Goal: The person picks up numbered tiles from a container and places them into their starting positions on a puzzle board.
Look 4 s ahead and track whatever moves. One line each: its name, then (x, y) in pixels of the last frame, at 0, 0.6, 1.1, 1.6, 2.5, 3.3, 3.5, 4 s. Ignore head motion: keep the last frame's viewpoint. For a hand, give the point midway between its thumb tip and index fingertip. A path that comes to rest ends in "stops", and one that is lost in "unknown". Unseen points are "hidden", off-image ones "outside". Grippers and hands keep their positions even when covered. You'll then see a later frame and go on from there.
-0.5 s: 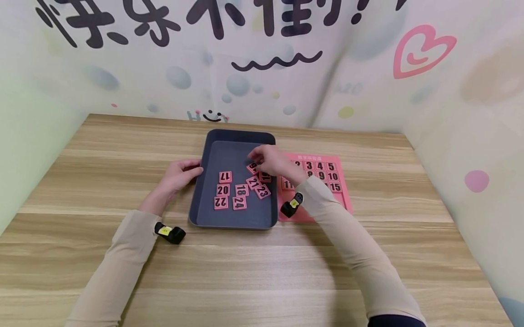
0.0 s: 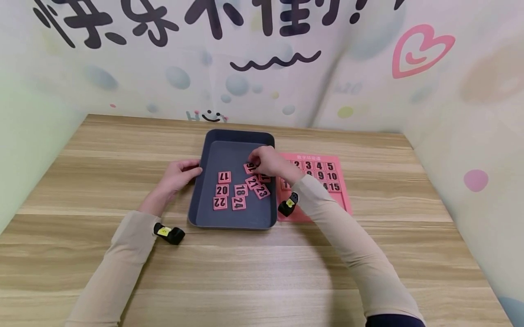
pink number 16 tile: (251, 167) (249, 165) (271, 167) (290, 183) (294, 199) (288, 195) stops
right hand: (249, 167) (249, 165) (272, 169) (291, 186) (294, 203) (293, 202) (292, 202) (279, 184)

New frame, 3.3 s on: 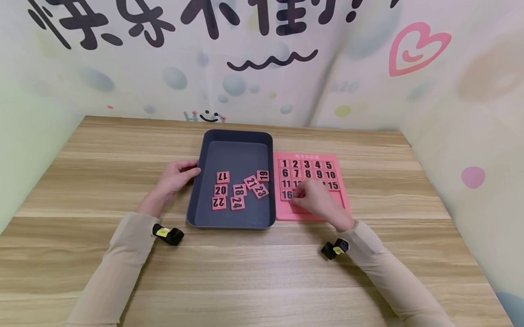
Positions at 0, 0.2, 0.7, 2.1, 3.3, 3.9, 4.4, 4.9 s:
pink number 17 tile: (223, 177) (223, 177) (223, 177) (222, 178) (273, 173) (304, 198) stops
right hand: (291, 201) (291, 201) (277, 184) (223, 176) (274, 176) (305, 202) stops

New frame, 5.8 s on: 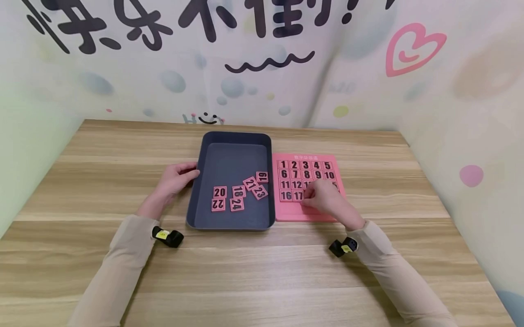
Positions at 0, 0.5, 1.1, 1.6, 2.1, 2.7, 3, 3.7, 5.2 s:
pink number 18 tile: (238, 192) (238, 192) (238, 192) (237, 191) (267, 186) (308, 199) (313, 202) (313, 201) (311, 195)
right hand: (302, 203) (278, 183) (239, 190) (238, 190) (268, 187) (309, 199) (313, 203) (312, 205) (308, 197)

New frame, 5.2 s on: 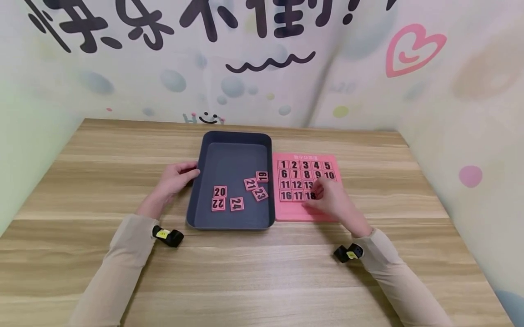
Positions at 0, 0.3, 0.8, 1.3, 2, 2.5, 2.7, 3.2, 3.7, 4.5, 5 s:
pink number 19 tile: (262, 176) (262, 176) (262, 176) (262, 176) (261, 177) (259, 174) (259, 174) (250, 169) (251, 171) (280, 173) (314, 191)
right hand: (308, 197) (293, 185) (252, 180) (248, 179) (254, 168) (254, 173) (253, 172) (243, 169) (247, 170) (276, 173) (312, 191)

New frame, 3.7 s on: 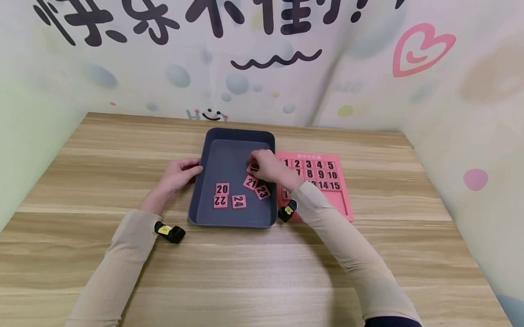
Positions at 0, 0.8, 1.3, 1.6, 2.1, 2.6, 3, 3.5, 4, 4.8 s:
pink number 19 tile: (254, 169) (283, 171) (317, 190) (328, 197) (328, 199) (326, 195) stops
right hand: (250, 168) (280, 171) (315, 191) (323, 199) (327, 202) (329, 198) (322, 191) (270, 175) (236, 180) (224, 187)

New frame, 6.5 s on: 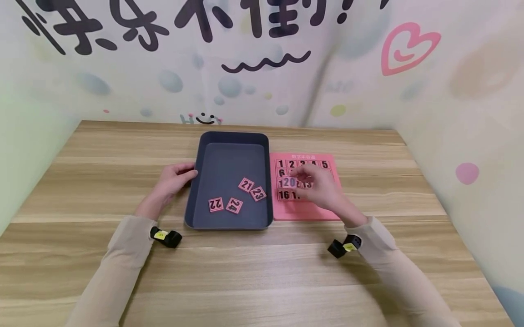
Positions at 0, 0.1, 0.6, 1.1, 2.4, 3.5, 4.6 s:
pink number 20 tile: (289, 182) (299, 185) (331, 194) stops
pink number 21 tile: (246, 184) (246, 184) (246, 184) (246, 184) (246, 184) (247, 185) (285, 196)
right hand: (291, 184) (301, 186) (333, 197) (336, 197) (261, 178) (244, 187) (283, 198)

